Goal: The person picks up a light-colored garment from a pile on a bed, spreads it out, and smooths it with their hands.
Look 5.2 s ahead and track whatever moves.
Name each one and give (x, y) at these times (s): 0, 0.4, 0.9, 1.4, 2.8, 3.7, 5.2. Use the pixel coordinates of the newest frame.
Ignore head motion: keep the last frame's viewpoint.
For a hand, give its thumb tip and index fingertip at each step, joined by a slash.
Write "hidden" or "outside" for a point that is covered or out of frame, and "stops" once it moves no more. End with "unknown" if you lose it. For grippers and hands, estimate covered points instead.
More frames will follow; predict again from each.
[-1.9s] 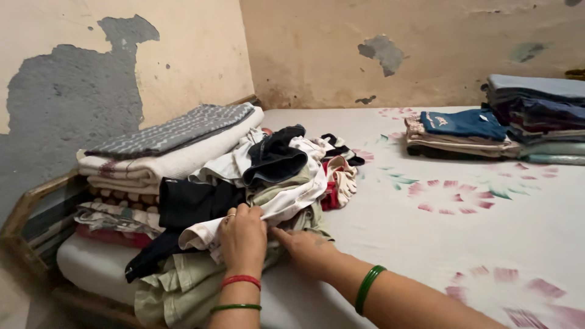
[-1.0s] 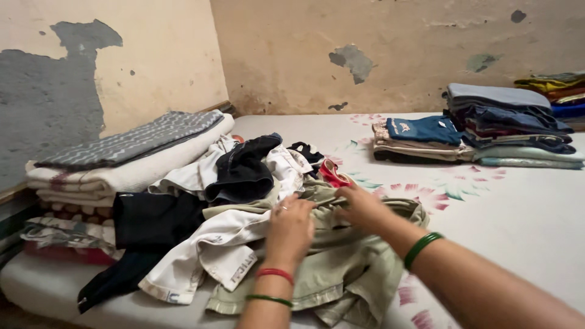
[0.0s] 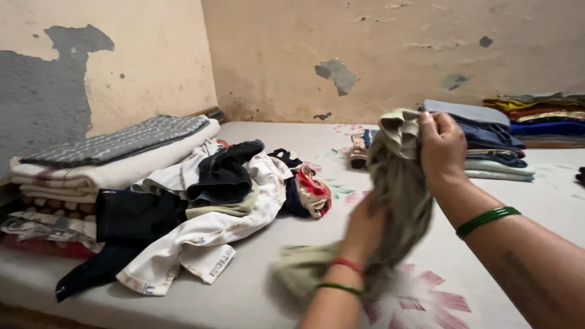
light olive-green shirt: (393, 206) (426, 270) (454, 246) (454, 246) (439, 248) (437, 248) (461, 205)
red and cream garment: (313, 192) (313, 192) (296, 188) (271, 191) stops
left hand: (391, 207)/(385, 185) (384, 222)/(381, 224) (302, 200)/(296, 183) (320, 230)/(315, 218) (414, 295)/(405, 274) (404, 250)/(402, 245) (420, 189)/(419, 181)
right hand: (421, 115)/(414, 125) (378, 187)/(380, 169) (350, 232)/(353, 222) (362, 228)/(358, 221) (421, 323)/(422, 298) (437, 253)/(436, 261) (548, 143)/(531, 145)

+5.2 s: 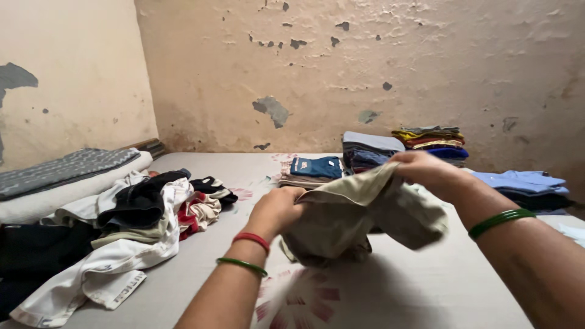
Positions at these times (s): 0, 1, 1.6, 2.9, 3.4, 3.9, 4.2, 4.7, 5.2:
light olive-green shirt: (356, 215) (361, 256) (363, 285) (365, 292) (359, 269) (369, 263) (365, 272) (357, 286) (364, 272)
left hand: (305, 203)/(307, 197) (277, 213)/(282, 211) (334, 230)/(333, 218) (313, 263)/(312, 246) (313, 264)/(319, 244) (311, 265)/(315, 250) (315, 268)/(320, 253) (295, 236)/(302, 224) (305, 237)/(308, 226)
right hand: (391, 165)/(384, 166) (422, 195)/(407, 186) (360, 237)/(347, 220) (324, 238)/(316, 218) (394, 193)/(405, 173) (333, 269)/(336, 258) (342, 283)/(335, 262) (356, 248)/(355, 229) (366, 198)/(357, 186)

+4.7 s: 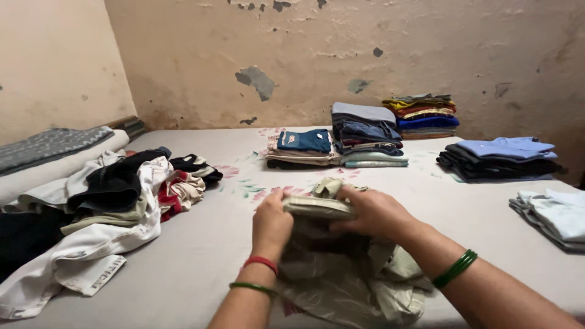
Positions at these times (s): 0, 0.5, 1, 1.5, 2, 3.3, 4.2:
light olive-green shirt: (346, 256) (352, 242) (327, 211) (321, 221) (333, 243) (317, 240) (309, 272)
left hand: (281, 209)/(288, 197) (291, 209)/(294, 198) (240, 128)/(245, 102) (268, 150)/(272, 140) (305, 176)/(337, 191) (266, 152)/(276, 155) (293, 242)/(292, 225)
right hand: (344, 217)/(343, 198) (353, 165)/(344, 153) (337, 123)/(329, 115) (338, 152)/(341, 140) (346, 194)/(343, 169) (325, 160)/(323, 163) (321, 236)/(317, 223)

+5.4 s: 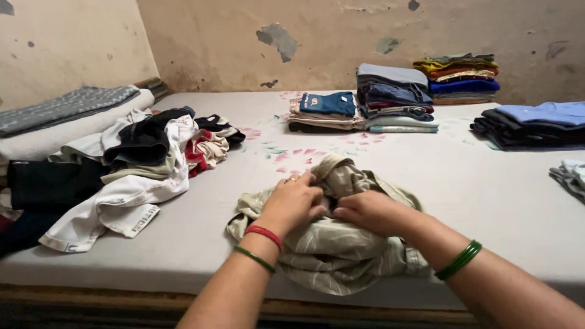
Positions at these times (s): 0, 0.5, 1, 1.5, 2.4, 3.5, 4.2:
light olive-green shirt: (329, 233) (327, 231) (342, 210) (338, 214) (328, 213) (336, 221) (330, 230)
left hand: (318, 210)/(312, 200) (314, 214)/(315, 200) (286, 172)/(284, 170) (249, 166)/(249, 155) (297, 128)/(293, 133) (324, 165)/(301, 137) (355, 259)/(344, 226)
right hand: (339, 215)/(343, 217) (345, 204)/(358, 180) (376, 125)/(376, 114) (377, 142)/(375, 130) (323, 173)/(335, 154) (380, 147)/(382, 138) (348, 189)/(348, 187)

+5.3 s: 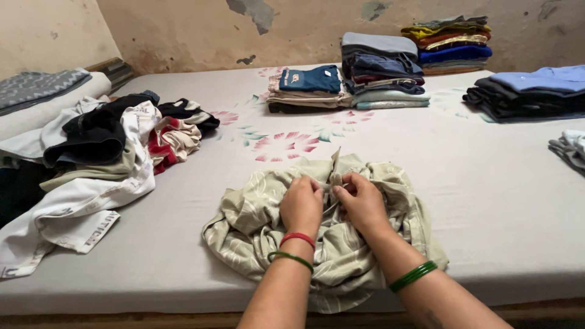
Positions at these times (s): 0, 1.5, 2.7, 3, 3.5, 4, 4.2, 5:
light olive-green shirt: (324, 228) (324, 228) (326, 228) (323, 232) (317, 227) (323, 221) (318, 217) (320, 213)
left hand: (319, 190)/(314, 189) (317, 191)/(317, 193) (325, 194)/(322, 196) (279, 176)/(276, 178) (294, 163)/(288, 150) (324, 134)/(315, 144) (319, 121)/(311, 141) (293, 119)/(301, 126)
right hand: (336, 190)/(340, 186) (330, 194)/(328, 194) (336, 192)/(334, 192) (355, 182)/(350, 173) (381, 185)/(390, 175) (363, 179)/(358, 169) (328, 186)/(328, 181) (346, 168)/(331, 164)

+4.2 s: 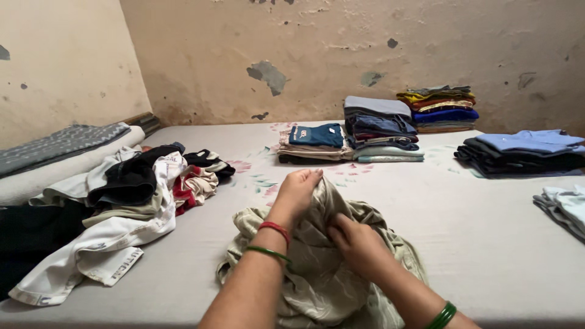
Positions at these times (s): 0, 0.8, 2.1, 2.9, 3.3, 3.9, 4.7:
light olive-green shirt: (320, 256) (322, 252) (326, 271) (324, 260) (313, 241) (311, 181) (290, 223)
left hand: (322, 171)/(315, 187) (299, 169)/(306, 174) (257, 219)/(248, 205) (281, 185)/(279, 182) (238, 157)/(244, 155) (243, 175)/(242, 160) (279, 216)/(280, 205)
right hand: (329, 227)/(329, 223) (345, 211)/(332, 208) (344, 202)/(332, 203) (360, 245)/(364, 245) (364, 247)/(366, 235) (402, 146)/(387, 128) (383, 219)/(385, 209)

